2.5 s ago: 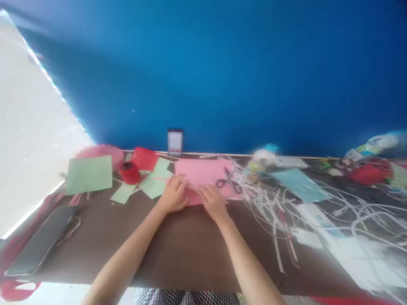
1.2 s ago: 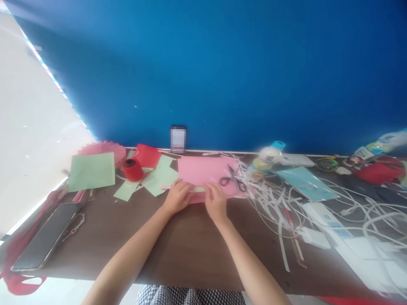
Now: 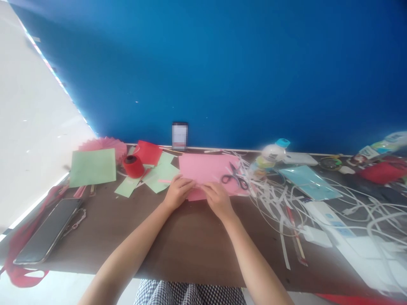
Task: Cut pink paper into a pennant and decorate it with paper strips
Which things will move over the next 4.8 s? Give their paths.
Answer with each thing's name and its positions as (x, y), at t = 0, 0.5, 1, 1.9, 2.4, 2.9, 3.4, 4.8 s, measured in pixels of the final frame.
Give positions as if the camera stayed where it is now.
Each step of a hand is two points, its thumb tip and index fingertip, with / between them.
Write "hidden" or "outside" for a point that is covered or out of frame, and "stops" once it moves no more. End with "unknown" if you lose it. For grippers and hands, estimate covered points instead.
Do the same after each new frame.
pink pleated paper fan: (197, 186) (198, 187) (198, 187) (201, 187) (202, 188) (197, 181) (198, 180) (199, 164)
left hand: (192, 187)/(196, 183) (191, 188)/(195, 184) (191, 187)/(194, 183) (195, 187)/(196, 188) (194, 188)/(198, 189) (172, 174)/(172, 171) (181, 179)/(178, 178) (190, 182)/(183, 172)
right hand: (205, 189)/(197, 185) (209, 192)/(202, 182) (212, 188)/(206, 186) (214, 188)/(205, 184) (216, 187)/(208, 186) (220, 186)/(212, 180) (219, 184)/(211, 178) (209, 183)/(215, 180)

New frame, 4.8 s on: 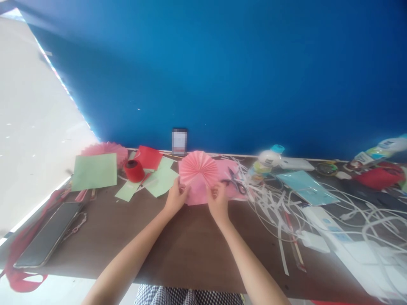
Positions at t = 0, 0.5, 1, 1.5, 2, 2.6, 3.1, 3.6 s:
pink pleated paper fan: (198, 169) (198, 168) (199, 170) (197, 170) (202, 176) (199, 175) (201, 176) (194, 155)
left hand: (189, 186)/(182, 177) (196, 187)/(196, 189) (198, 188)/(200, 192) (197, 189)/(194, 195) (184, 188)/(182, 189) (179, 183)/(180, 184) (179, 185)/(180, 183) (172, 178)/(176, 170)
right hand: (208, 187)/(213, 184) (205, 188)/(212, 184) (200, 188)/(208, 186) (199, 189)/(205, 189) (217, 181)/(216, 180) (207, 186)/(208, 187) (216, 182)/(217, 181) (213, 185)/(213, 184)

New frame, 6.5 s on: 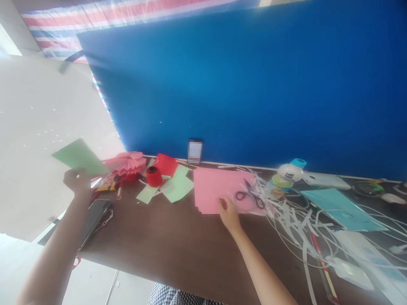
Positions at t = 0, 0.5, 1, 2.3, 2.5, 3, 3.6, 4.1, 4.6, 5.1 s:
large green paper square: (81, 158) (96, 177) (90, 185) (135, 195) (131, 191) (121, 172) (125, 180) (106, 177) (214, 193) (208, 189)
left hand: (81, 169)/(80, 170) (103, 180)/(102, 176) (107, 182)/(108, 175) (123, 200)/(131, 193) (124, 199)/(129, 192) (124, 185)/(123, 183) (130, 189)/(130, 183) (131, 186)/(133, 188) (203, 199)/(201, 188) (199, 205)/(205, 201)
right hand: (218, 199)/(217, 201) (217, 200)/(217, 201) (217, 200)/(216, 202) (216, 201)/(215, 202) (215, 201)/(214, 203) (215, 202)/(214, 203) (214, 202)/(213, 203) (219, 200)/(218, 201) (252, 198)/(249, 194) (221, 218)/(214, 209)

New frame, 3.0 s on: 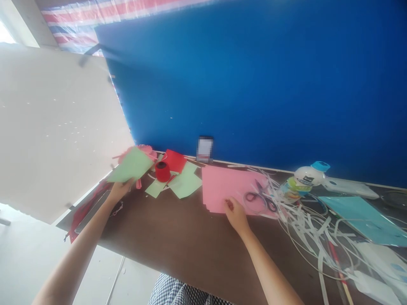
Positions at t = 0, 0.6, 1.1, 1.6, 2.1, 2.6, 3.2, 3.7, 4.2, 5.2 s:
large green paper square: (132, 166) (136, 174) (121, 170) (231, 191) (220, 184) (222, 177) (206, 168) (210, 169) (226, 166) (226, 166)
red paper square: (175, 161) (175, 161) (175, 161) (175, 161) (175, 161) (175, 161) (174, 158) (208, 149) (211, 194) (198, 174)
left hand: (133, 179)/(133, 177) (139, 183)/(139, 177) (142, 180)/(143, 182) (212, 198)/(209, 187) (207, 203)/(213, 200) (214, 207)/(217, 199) (215, 201)/(219, 193) (212, 201)/(215, 196) (203, 187)/(199, 176) (193, 179)/(189, 171)
right hand: (224, 201)/(223, 202) (224, 201)/(222, 203) (229, 200)/(227, 200) (265, 200)/(262, 196) (230, 218)/(223, 208) (200, 176)/(197, 174) (172, 164)/(173, 162) (210, 152)/(209, 152) (230, 202)/(230, 192) (243, 198)/(244, 193)

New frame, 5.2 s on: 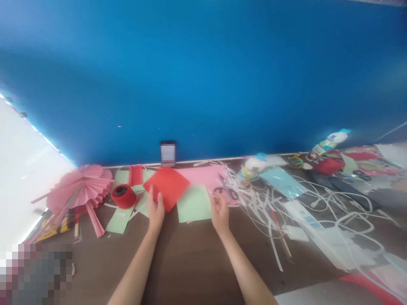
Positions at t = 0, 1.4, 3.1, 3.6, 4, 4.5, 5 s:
large green paper square: (194, 204) (152, 189) stops
red paper square: (167, 186) (137, 174) stops
pink paper sheet: (202, 178) (202, 178) (232, 158) (182, 204) (191, 197) (194, 199) (193, 204)
left hand: (162, 195)/(156, 186) (175, 204)/(179, 195) (176, 203)/(180, 198) unknown
right hand: (213, 200)/(213, 194) (213, 202)/(209, 199) (243, 156)/(240, 155) (207, 228)/(199, 222) (217, 198)/(213, 202) (218, 198)/(218, 204) (218, 199)/(219, 200)

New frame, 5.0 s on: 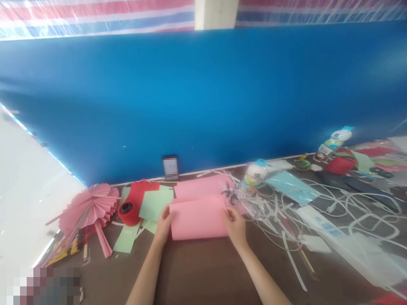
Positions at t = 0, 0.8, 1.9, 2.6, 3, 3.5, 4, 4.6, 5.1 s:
pink paper sheet: (199, 218) (201, 221) (201, 222) (201, 222) (202, 225) (204, 231) (194, 210) (199, 211) (198, 209)
left hand: (175, 210)/(178, 207) (176, 209)/(177, 212) (176, 209)/(177, 214) (176, 209)/(175, 215) (178, 212)/(178, 210) (181, 214)/(183, 217) (172, 208)/(173, 211) stops
right hand: (223, 211)/(224, 211) (223, 210)/(223, 214) (223, 210)/(222, 213) (223, 210)/(223, 212) (223, 211)/(223, 213) (222, 212)/(222, 214) (229, 204)/(221, 203) (212, 216)/(208, 208) (214, 210)/(213, 205)

